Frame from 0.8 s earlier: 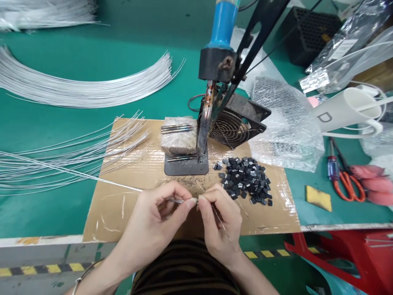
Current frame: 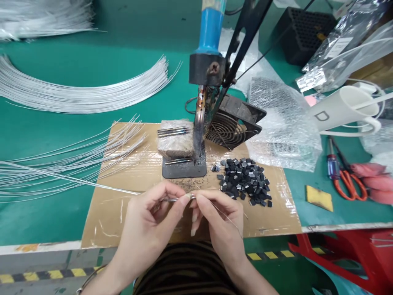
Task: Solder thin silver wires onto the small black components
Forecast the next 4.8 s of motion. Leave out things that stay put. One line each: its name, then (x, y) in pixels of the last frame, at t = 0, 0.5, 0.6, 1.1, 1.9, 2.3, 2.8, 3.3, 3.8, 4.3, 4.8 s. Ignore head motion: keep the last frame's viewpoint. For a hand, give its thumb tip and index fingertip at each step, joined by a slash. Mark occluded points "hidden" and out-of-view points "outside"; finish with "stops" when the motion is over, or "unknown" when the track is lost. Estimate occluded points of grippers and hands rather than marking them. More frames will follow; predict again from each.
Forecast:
short piece of solder wire: (223, 215) (223, 212) (223, 212) (224, 210) (228, 208) (228, 212) (224, 213) (226, 210) (227, 210) (228, 217) (258, 205)
right hand: (198, 198)/(191, 197) (196, 201)/(193, 202) (196, 201)/(193, 203) (199, 201)/(195, 206) (199, 197)/(196, 200) (204, 198)/(195, 197) (198, 201)/(194, 202) (199, 201)/(197, 207) (202, 201)/(197, 204) (200, 200)/(196, 203) (238, 180)/(226, 176)

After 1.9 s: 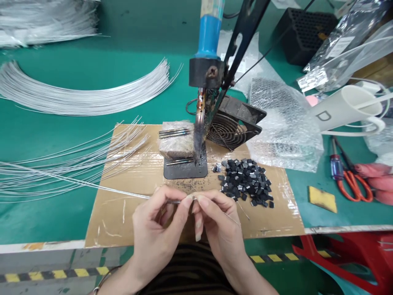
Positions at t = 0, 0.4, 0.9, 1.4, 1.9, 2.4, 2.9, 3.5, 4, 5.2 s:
short piece of solder wire: (228, 208) (229, 212) (225, 213) (227, 210) (228, 211) (228, 217) (260, 205) (246, 214) (251, 216) (257, 209)
right hand: (200, 197)/(197, 200) (205, 198)/(196, 197) (199, 201)/(195, 202) (200, 201)/(198, 207) (203, 201)/(198, 205) (201, 200)/(198, 203) (239, 181)/(227, 176) (217, 173)/(215, 170) (222, 174)/(219, 171) (222, 176)/(223, 174)

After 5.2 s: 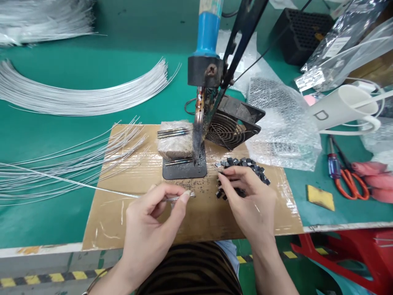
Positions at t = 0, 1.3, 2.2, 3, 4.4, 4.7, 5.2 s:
small bunch of thin silver wires: (91, 187) (95, 180) (97, 171) (98, 161) (93, 158) stops
small black component: (220, 172) (197, 196) (195, 178) (193, 166) stops
short piece of solder wire: (256, 208) (238, 216) (222, 219) (227, 196) (229, 195) (227, 196) (228, 198)
left hand: (183, 195)/(183, 201) (192, 195)/(192, 203) (189, 180)/(190, 184) (188, 168)/(190, 172) stops
right hand: (221, 176)/(223, 174) (201, 196)/(195, 189) (203, 197)/(208, 210) (207, 176)/(211, 188) stops

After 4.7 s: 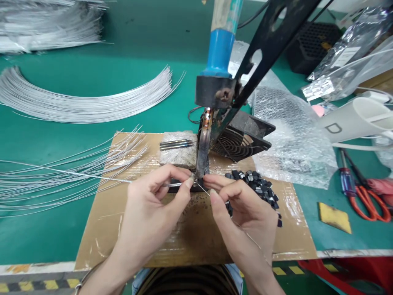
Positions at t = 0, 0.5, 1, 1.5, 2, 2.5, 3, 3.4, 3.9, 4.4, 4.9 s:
small bunch of thin silver wires: (92, 176) (90, 176) (89, 176) (89, 176) (87, 176) (85, 176) (86, 176) (86, 176) (86, 175) (84, 176) (87, 176)
short piece of solder wire: (235, 221) (236, 224) (235, 224) (234, 224) (233, 225) (233, 225) (233, 227) (232, 227) stops

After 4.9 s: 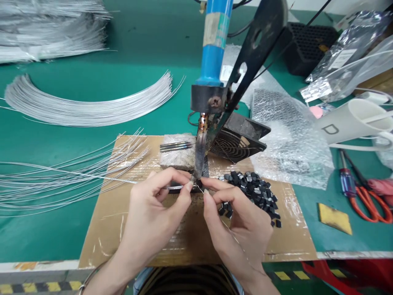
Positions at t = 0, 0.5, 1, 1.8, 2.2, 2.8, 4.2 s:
small bunch of thin silver wires: (92, 176) (90, 175) (89, 176) (90, 179) (89, 181) (89, 181) (85, 180)

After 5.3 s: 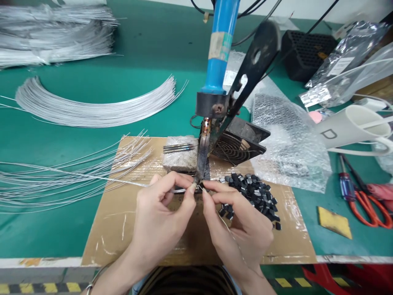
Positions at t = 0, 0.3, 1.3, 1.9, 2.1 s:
small bunch of thin silver wires: (93, 177) (92, 177) (92, 179) (101, 189) (89, 192)
small black component: (200, 186) (200, 186) (200, 187) (200, 200) (200, 213)
short piece of solder wire: (227, 228) (227, 229) (227, 230) (238, 228) (227, 224)
left hand: (190, 187)/(194, 194) (189, 186)/(194, 194) (190, 187)/(195, 195) (187, 202)/(192, 208) (187, 217)/(196, 218)
right hand: (208, 197)/(206, 204) (209, 196)/(206, 205) (209, 197)/(205, 206) (214, 201)/(210, 200) (203, 216)/(200, 215)

